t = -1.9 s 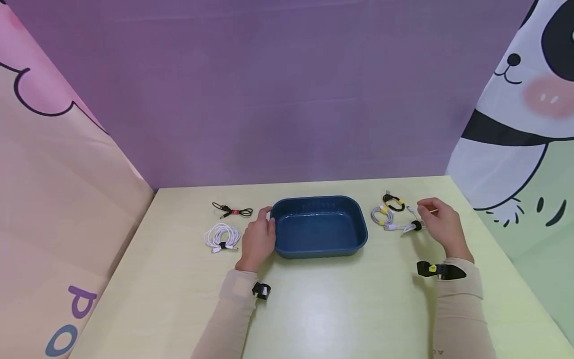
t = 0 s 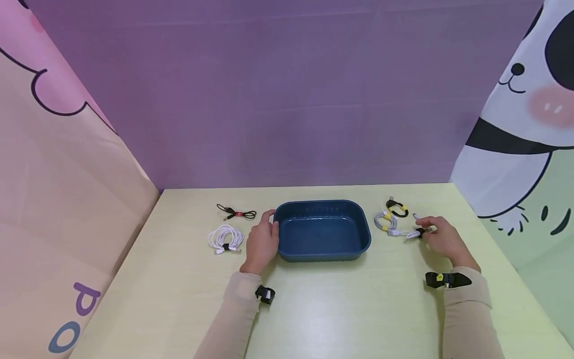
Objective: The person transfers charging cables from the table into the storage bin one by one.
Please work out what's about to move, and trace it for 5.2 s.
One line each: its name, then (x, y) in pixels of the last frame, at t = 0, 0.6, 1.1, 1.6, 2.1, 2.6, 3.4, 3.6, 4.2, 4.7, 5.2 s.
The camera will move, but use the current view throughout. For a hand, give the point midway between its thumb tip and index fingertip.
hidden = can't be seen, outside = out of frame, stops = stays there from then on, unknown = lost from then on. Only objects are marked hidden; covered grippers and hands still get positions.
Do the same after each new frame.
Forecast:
white cable with black strap: (420, 232) (422, 232) (421, 233) (421, 232) (419, 230) (416, 227) (411, 224) (411, 223) (407, 223) (405, 221) (401, 219)
right hand: (409, 228) (408, 233) (409, 234) (408, 232) (405, 230) (402, 227) (396, 223) (396, 222) (393, 221) (391, 220) (389, 219)

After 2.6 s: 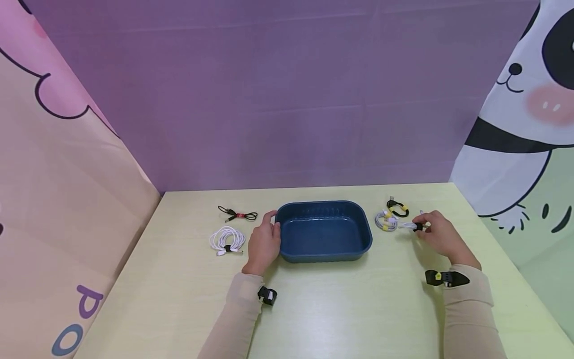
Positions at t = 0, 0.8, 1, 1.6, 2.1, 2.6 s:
white cable with black strap: (417, 226) (413, 224) (412, 223) (408, 222) (406, 221) (402, 219)
right hand: (403, 227) (397, 223) (397, 222) (395, 220) (392, 220) (390, 218)

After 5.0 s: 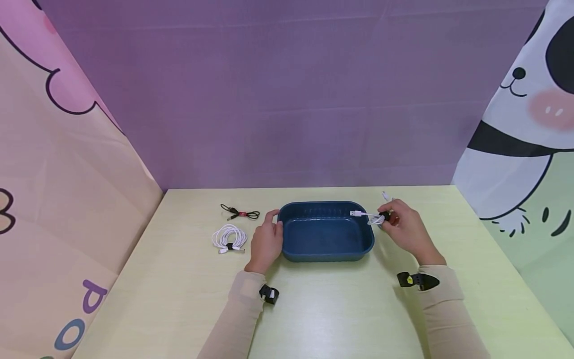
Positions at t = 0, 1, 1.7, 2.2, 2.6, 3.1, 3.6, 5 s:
white cable with black strap: (381, 217) (370, 219) (361, 222) (356, 223) (353, 225) (351, 226) (350, 228) (348, 231)
right hand: (371, 216) (360, 217) (351, 219) (347, 220) (343, 221) (341, 222) (339, 223) (337, 226)

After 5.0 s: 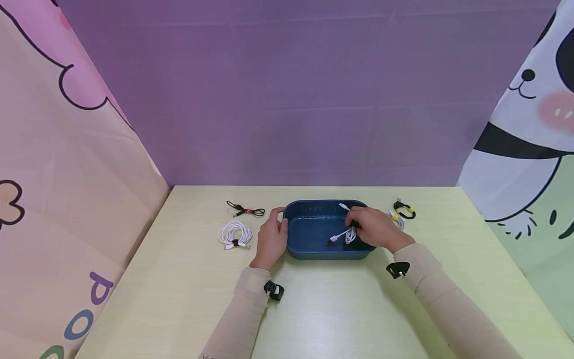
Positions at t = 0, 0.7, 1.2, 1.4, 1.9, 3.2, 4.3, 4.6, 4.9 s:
right hand: (342, 225) (342, 227) (343, 230) (342, 230) (336, 237) (338, 231) (378, 218) (379, 220) (378, 225)

